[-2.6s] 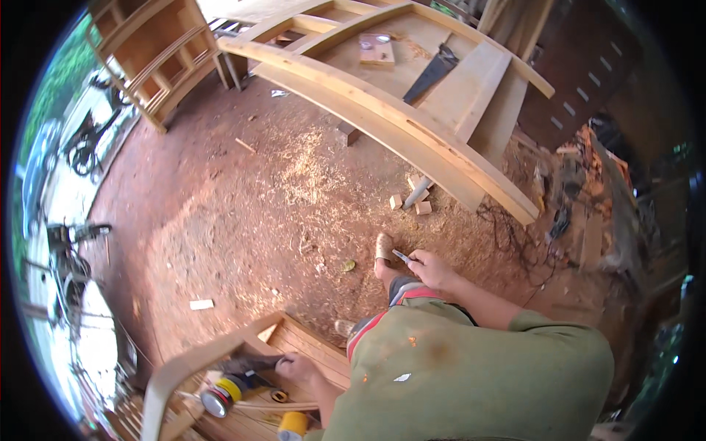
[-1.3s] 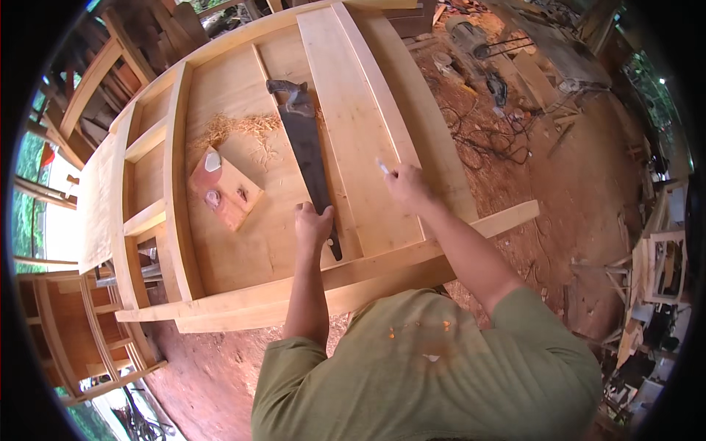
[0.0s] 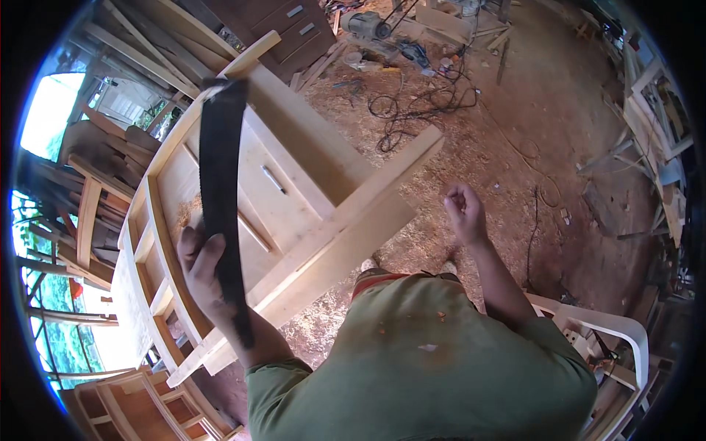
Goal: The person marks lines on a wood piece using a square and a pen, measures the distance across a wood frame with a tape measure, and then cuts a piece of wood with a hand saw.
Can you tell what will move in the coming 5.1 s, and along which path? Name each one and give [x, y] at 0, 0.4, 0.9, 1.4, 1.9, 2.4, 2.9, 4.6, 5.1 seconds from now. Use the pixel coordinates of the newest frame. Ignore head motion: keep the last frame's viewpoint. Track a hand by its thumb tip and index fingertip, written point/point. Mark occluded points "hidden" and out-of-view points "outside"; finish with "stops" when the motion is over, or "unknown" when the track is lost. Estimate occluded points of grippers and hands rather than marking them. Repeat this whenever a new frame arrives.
hand saw: [221, 187] [540, 216] [553, 211] [542, 175] [508, 177] [484, 183] [496, 202] [483, 192] [472, 171]
left hand: [214, 235]/[208, 239] [382, 275]/[383, 258] [395, 161]/[383, 154] [408, 172]/[403, 164] [415, 170]/[397, 174] [404, 153]/[383, 169] [390, 162]/[391, 151] [404, 158]/[381, 167] [378, 164]/[365, 180]
right hand: [447, 200]/[449, 189] [525, 187]/[549, 172] [522, 274]/[527, 266] [543, 247]/[547, 221] [534, 243]/[531, 218] [507, 240]/[501, 216] [516, 253]/[516, 223] [516, 236]/[510, 209] [463, 189]/[459, 166]

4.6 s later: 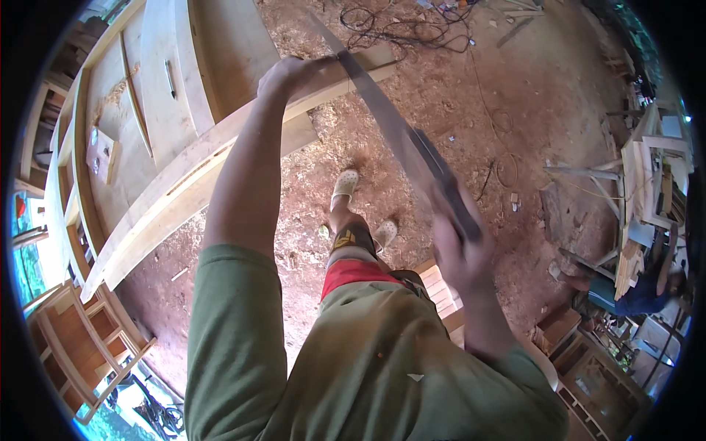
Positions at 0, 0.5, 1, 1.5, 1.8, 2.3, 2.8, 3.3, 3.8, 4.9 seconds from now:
hand saw: [395, 132] [365, 67] [368, 61] [397, 135] [375, 100] [357, 59] [411, 183] [382, 127] [365, 64] [386, 128]
left hand: [333, 64]/[305, 70] [293, 63]/[277, 81] [289, 67]/[281, 78] [284, 71]/[276, 82] [316, 86]/[288, 91] [321, 101]/[295, 100] [321, 102]/[287, 98] [316, 99]/[290, 94] [323, 96]/[294, 91] [322, 104]/[288, 87]
right hand: [444, 218]/[450, 176] [388, 121]/[396, 89] [379, 94]/[382, 66] [429, 209]/[438, 166] [394, 159]/[404, 121] [364, 97]/[373, 64] [448, 277]/[454, 242] [402, 179]/[409, 145] [372, 90]/[375, 74] [406, 186]/[410, 157]

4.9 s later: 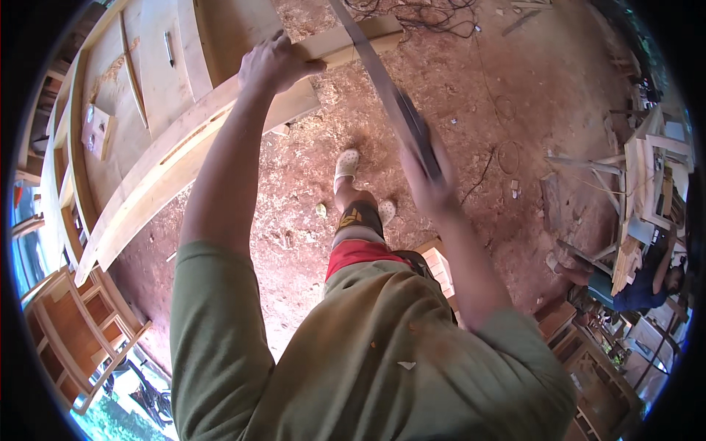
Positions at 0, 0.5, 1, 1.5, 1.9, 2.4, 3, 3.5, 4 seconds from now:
hand saw: [388, 94] [382, 80] [360, 21] [401, 116] [405, 127] [367, 37] [365, 30] [373, 49] [421, 161]
left hand: [321, 73]/[286, 57] [310, 43]/[285, 55] [316, 37]/[288, 54] [313, 42]/[285, 63] [311, 42]/[284, 59] [315, 38]/[288, 55] [320, 37]/[291, 54] [320, 39]/[293, 55] [333, 59]/[301, 64]
right hand: [408, 153]/[412, 124] [402, 135]/[417, 96] [372, 52]/[376, 28] [432, 185]/[439, 145] [442, 219]/[455, 176] [380, 73]/[384, 45] [373, 64]/[380, 34] [383, 81]/[386, 50] [454, 262]/[470, 226]

